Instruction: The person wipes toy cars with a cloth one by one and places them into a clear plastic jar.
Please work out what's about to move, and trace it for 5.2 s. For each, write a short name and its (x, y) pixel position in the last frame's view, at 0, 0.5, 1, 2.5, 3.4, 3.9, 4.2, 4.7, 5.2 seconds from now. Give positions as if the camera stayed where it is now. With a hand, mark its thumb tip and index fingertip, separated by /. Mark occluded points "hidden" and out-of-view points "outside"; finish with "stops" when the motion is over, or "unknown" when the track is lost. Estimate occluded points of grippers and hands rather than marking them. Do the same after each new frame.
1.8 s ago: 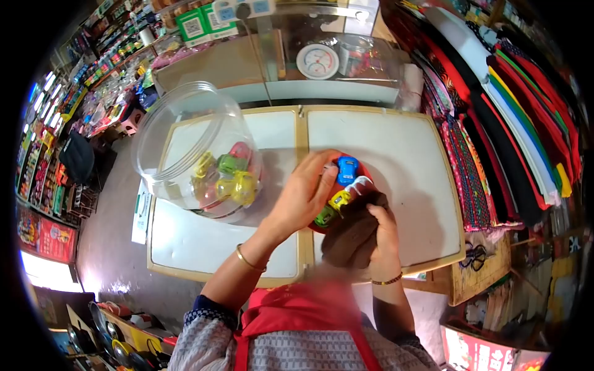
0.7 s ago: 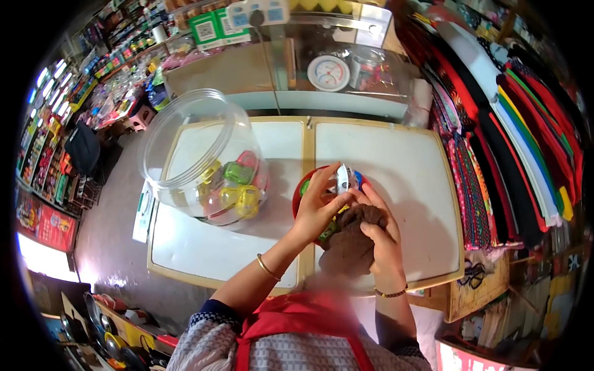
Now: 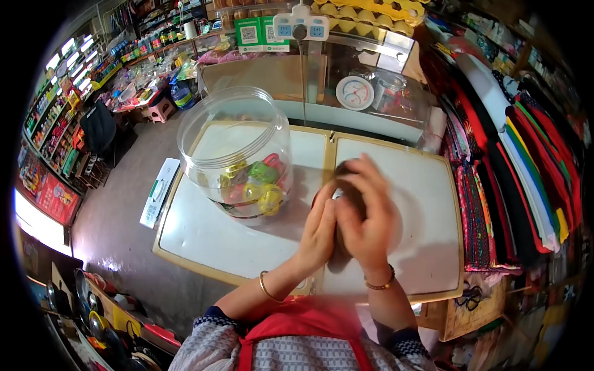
brown cloth: (345, 218) (341, 214) (353, 232) (244, 164) (321, 261) (356, 256) (356, 249) (361, 231) (348, 225)
white toy car with red markings: (337, 195) (330, 202) (345, 213) (206, 111) hidden hidden hidden hidden hidden
yellow toy car: (360, 222) (360, 222) (360, 222) (360, 222) (360, 222) (357, 219) (355, 217) (351, 214) (339, 212)
left hand: (329, 206)/(336, 178) (323, 205)/(338, 184) (347, 232)/(346, 188) (226, 131)/(199, 85) (325, 209)/(329, 190) (354, 233)/(364, 210) (355, 230)/(366, 206) (347, 203)/(360, 196) (330, 208)/(343, 189)
right hand: (339, 200)/(350, 175) (340, 211)/(343, 179) (363, 212)/(360, 181) (239, 124)/(232, 101) (324, 248)/(332, 230) (370, 225)/(375, 218) (371, 222)/(373, 216) (370, 217)/(376, 195) (344, 221)/(354, 185)

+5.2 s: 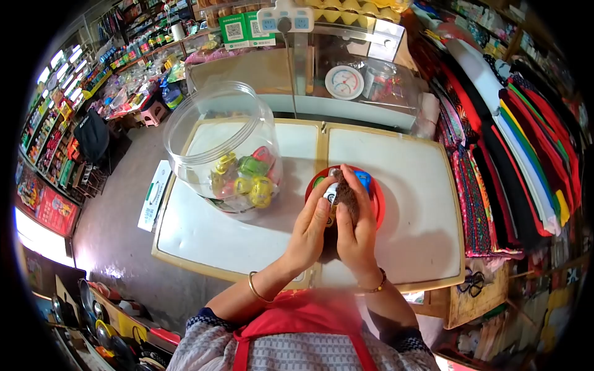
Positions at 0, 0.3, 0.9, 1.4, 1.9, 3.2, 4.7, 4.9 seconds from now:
brown cloth: (340, 213) (331, 222) (338, 224) (326, 222) (324, 235) (238, 158) (335, 209) (339, 210)
yellow toy car: (330, 200) (326, 191) (328, 211) (314, 202) (307, 207) hidden hidden hidden
bright green toy car: (325, 220) (325, 220) (325, 220) (325, 220) (325, 220) (325, 220) (323, 197) (322, 191)
left hand: (320, 196)/(333, 177) (309, 196)/(327, 176) (319, 204)/(337, 192) (298, 185)/(322, 185) (289, 178)/(325, 180) (216, 117)/(192, 91) (314, 191)/(325, 169) (305, 187)/(323, 172)
right hand: (336, 209)/(343, 172) (328, 222)/(336, 190) (344, 207)/(345, 179) (322, 224)/(330, 189) (332, 228)/(325, 204) (237, 104)/(223, 102) (334, 211)/(335, 183) (313, 236)/(306, 218)

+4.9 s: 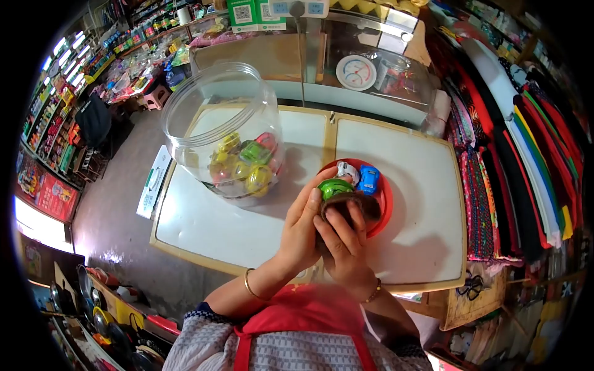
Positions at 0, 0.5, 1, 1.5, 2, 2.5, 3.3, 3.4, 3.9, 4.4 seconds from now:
brown cloth: (351, 211) (335, 212) (335, 216) (348, 216) (347, 229) (347, 227) (318, 237) (317, 223) (236, 151) (354, 214)
bright green toy car: (334, 191) (328, 192) (328, 194) (325, 205) (331, 220) (331, 205) (316, 206) (302, 183) (218, 108) (224, 184)
left hand: (317, 185)/(335, 169) (314, 196)/(333, 176) (309, 192)/(331, 174) (313, 202)/(324, 181) (342, 239)/(328, 189) (334, 221)/(323, 189) (310, 230)/(305, 174) (291, 204)/(279, 148) (215, 111)/(161, 76) (292, 163)/(301, 142)
right hand: (321, 237)/(316, 218) (328, 228)/(333, 200) (325, 234)/(323, 211) (329, 241)/(334, 207) (346, 237)/(343, 215) (352, 241)/(353, 216) (324, 211)/(316, 177) (311, 181)/(297, 145) (248, 89)/(237, 76) (395, 187)/(378, 175)

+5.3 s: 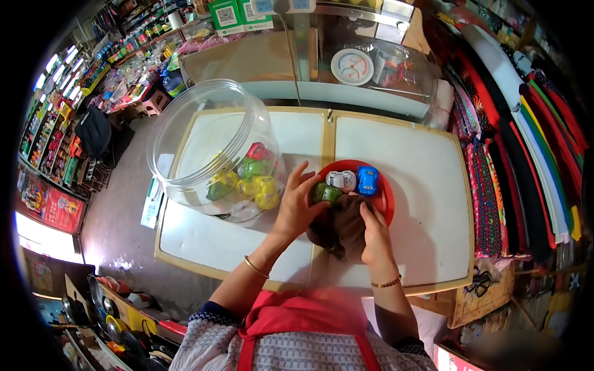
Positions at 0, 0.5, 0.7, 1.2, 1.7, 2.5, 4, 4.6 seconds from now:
brown cloth: (340, 227) (345, 229) (293, 214) (299, 229) (317, 247) (319, 259) (228, 200) (347, 229)
olive green toy car: (326, 193) (311, 213) (304, 211) (282, 204) (292, 235) (291, 257) (172, 150) hidden
left hand: (323, 201)/(319, 172) (274, 189)/(306, 170) (260, 185)/(297, 167) (244, 194)/(287, 175) (263, 222)/(302, 195) (240, 237)/(284, 183) (176, 114)/(138, 99) (344, 188)/(351, 164)
right hand: (363, 203)/(351, 195) (371, 210)/(362, 184) (297, 247)/(288, 209) (298, 261)/(283, 241) (316, 247)/(322, 214) (326, 237)/(332, 219) (200, 171)/(213, 126) (378, 201)/(376, 193)

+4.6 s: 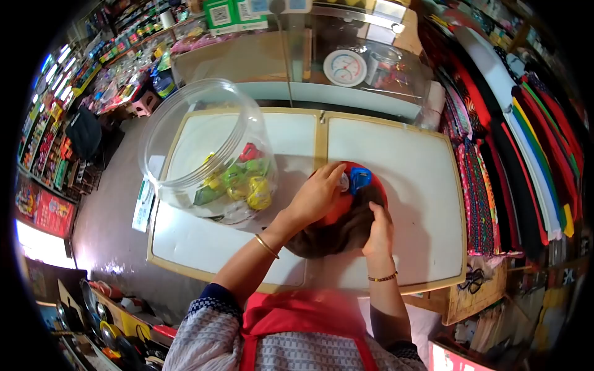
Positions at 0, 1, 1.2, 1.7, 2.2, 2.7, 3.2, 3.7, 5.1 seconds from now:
brown cloth: (342, 230) (310, 226) (325, 247) (328, 266) (342, 245) (313, 251) (320, 277) (313, 258) (358, 225)
white toy car with black markings: (343, 182) (317, 186) (323, 216) (333, 220) (298, 196) (304, 208) (309, 220) (305, 201) (206, 166)
left hand: (338, 190)/(345, 166) (292, 193)/(316, 182) (306, 215)/(327, 195) (325, 248)/(331, 200) (308, 227)/(305, 189) (296, 229)/(320, 211) (311, 240)/(321, 224) (276, 212)/(313, 201) (358, 187)/(355, 164)
right hand: (372, 202)/(369, 194) (302, 241)/(300, 210) (336, 217)/(334, 184) (342, 224)/(332, 197) (357, 218)/(359, 202) (305, 248)/(298, 227) (316, 235)/(306, 216) (327, 225)/(322, 197) (390, 198)/(389, 184)

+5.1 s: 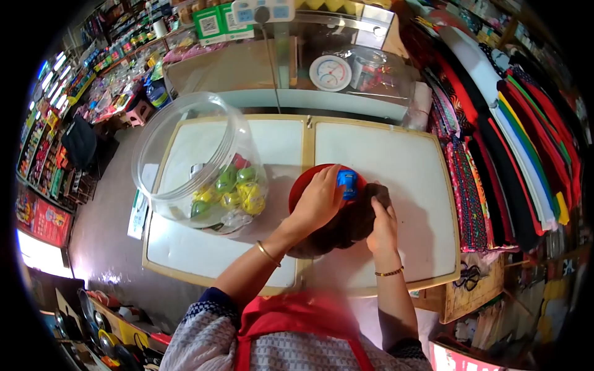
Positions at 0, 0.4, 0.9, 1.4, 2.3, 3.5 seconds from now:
brown cloth: (345, 224) (336, 220) (305, 221) (276, 228) (292, 257) (287, 274)
blue toy car: (346, 184) (341, 181) (319, 188) (257, 211) (272, 246) (256, 238)
left hand: (342, 187)/(339, 165) (335, 182)/(325, 168) (294, 197)/(316, 178) (250, 210)/(273, 178) (275, 224)/(292, 209) (284, 236)/(264, 193)
right hand: (375, 196)/(375, 183) (362, 190)/(358, 181) (309, 209)/(315, 179) (274, 248)/(269, 216) (292, 244)/(287, 221) (300, 224)/(285, 205)

